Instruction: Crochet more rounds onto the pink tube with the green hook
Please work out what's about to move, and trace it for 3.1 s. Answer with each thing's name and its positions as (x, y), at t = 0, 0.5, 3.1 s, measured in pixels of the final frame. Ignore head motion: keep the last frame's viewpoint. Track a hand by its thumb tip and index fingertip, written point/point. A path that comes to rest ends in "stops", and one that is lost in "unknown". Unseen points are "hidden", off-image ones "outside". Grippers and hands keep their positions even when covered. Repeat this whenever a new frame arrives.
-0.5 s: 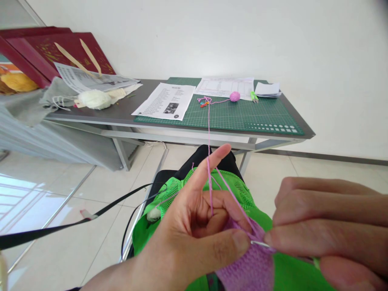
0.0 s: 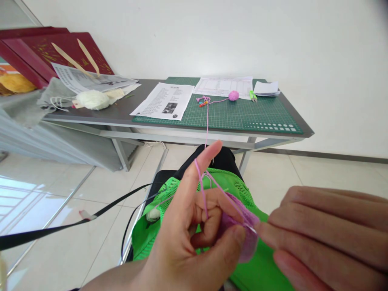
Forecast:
green crochet hook: (287, 252) (267, 244) hidden
pink crocheted tube: (242, 230) (221, 209) (243, 259)
left hand: (261, 230)/(214, 141) (225, 190)/(181, 136) (246, 226)/(229, 152)

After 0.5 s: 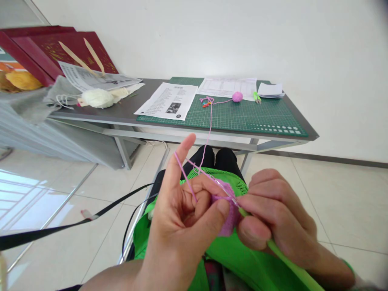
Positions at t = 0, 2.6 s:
pink crocheted tube: (227, 210) (252, 262)
left hand: (231, 192)/(187, 136) (253, 228)/(235, 154)

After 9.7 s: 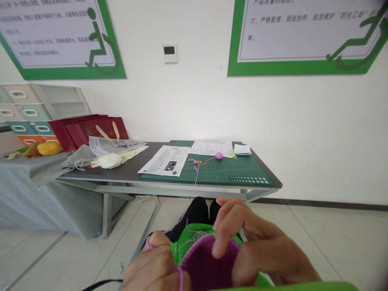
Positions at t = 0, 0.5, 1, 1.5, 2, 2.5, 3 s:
green crochet hook: (291, 287) (253, 256) (252, 246) (252, 245) (238, 223) (233, 211) (255, 260)
pink crocheted tube: (207, 263) (210, 267) (206, 271) (210, 272) (206, 260) (207, 256) (198, 271)
right hand: outside (210, 284)/(225, 290) (204, 264)/(218, 285) (224, 261)/(242, 272) outside/(204, 227) (231, 277)/(205, 239) (191, 242)/(202, 250)

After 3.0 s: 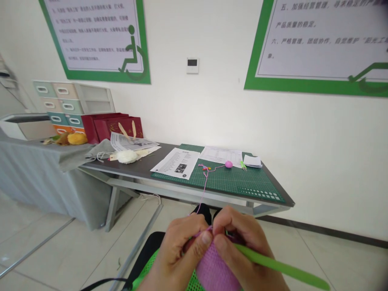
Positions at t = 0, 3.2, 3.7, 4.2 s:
green crochet hook: (273, 264) (242, 275) (246, 279) (254, 276)
pink crocheted tube: (215, 265) (220, 274) (225, 275) (229, 270)
left hand: (212, 233)/(205, 260) (221, 244)/(201, 191) (227, 249)/(207, 193) (234, 251)/(212, 195)
right hand: (211, 237)/(218, 248) (236, 273)/(228, 264) (243, 265)/(256, 290) (222, 265)/(238, 277)

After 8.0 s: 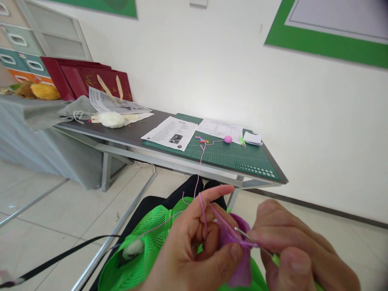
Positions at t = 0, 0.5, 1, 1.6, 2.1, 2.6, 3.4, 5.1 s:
green crochet hook: (277, 260) (291, 262) (302, 223) (381, 226) (387, 236) (301, 210) (275, 244) (254, 263)
pink crocheted tube: (235, 251) (239, 232) (250, 230) (371, 265) (357, 262) (275, 243) (222, 239) (215, 245)
left hand: (251, 241)/(235, 190) (221, 220)/(237, 233) (218, 208)/(224, 217) (169, 165)/(161, 174) (183, 190)/(186, 181) (218, 219)/(216, 263) (207, 219)/(210, 228) (219, 228)/(220, 201)
right hand: (281, 248)/(250, 250) (272, 230)/(248, 217) (256, 185)/(249, 215) (373, 199)/(377, 232) (356, 203)/(353, 236) (268, 192)/(265, 220) (231, 202)/(224, 228) (224, 220)/(221, 244)

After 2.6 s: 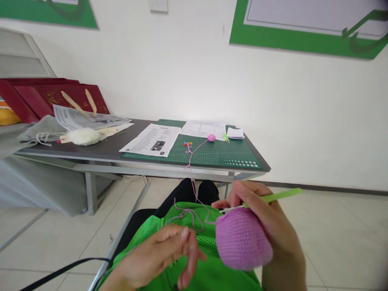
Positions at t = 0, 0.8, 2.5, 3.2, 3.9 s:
green crochet hook: (264, 200) (243, 239) (224, 264) (221, 263) (218, 263)
pink crocheted tube: (242, 238) (195, 245) (186, 254) (182, 256) (183, 265)
left hand: (194, 224)/(194, 272) (180, 228)/(183, 236) (189, 234)/(191, 206) (183, 234)/(183, 204) (187, 246)/(189, 211)
right hand: (234, 188)/(236, 216) (202, 205)/(200, 232) (197, 224)/(195, 251) unknown

